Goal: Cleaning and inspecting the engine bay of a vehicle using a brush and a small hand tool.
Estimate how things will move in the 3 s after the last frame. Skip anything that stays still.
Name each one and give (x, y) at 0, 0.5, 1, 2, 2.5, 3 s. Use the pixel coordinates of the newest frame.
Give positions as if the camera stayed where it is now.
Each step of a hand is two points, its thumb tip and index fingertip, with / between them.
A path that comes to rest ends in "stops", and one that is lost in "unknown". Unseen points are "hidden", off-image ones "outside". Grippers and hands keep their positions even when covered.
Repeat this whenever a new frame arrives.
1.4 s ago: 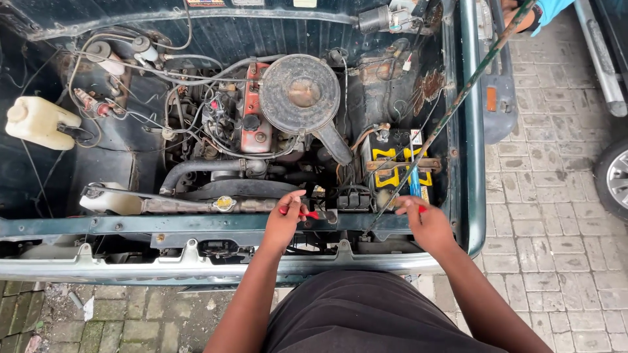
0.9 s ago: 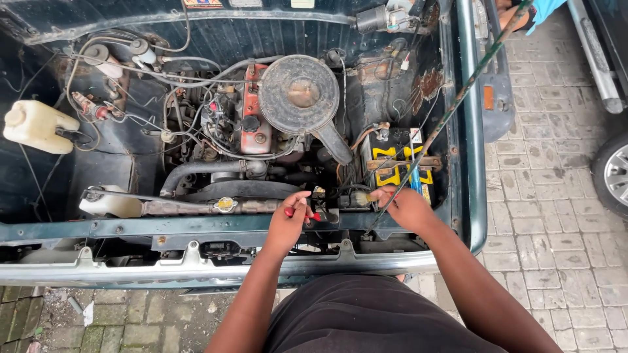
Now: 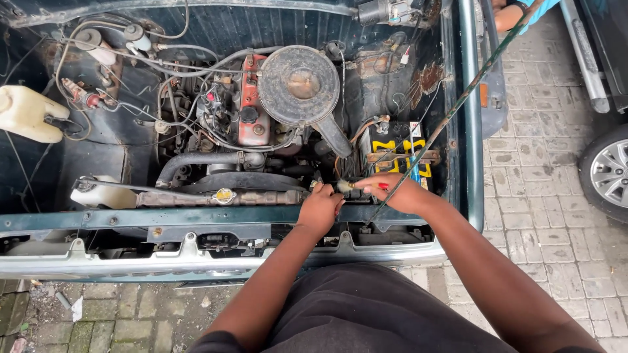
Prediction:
small red-handled brush: (362, 185) (366, 179) (362, 181) (365, 179) (375, 191) (388, 207)
right hand: (365, 190)/(356, 186) (369, 177)/(361, 178) (365, 177)/(361, 182) (365, 168)/(373, 182) (382, 182)/(379, 186) (390, 206)/(387, 211)

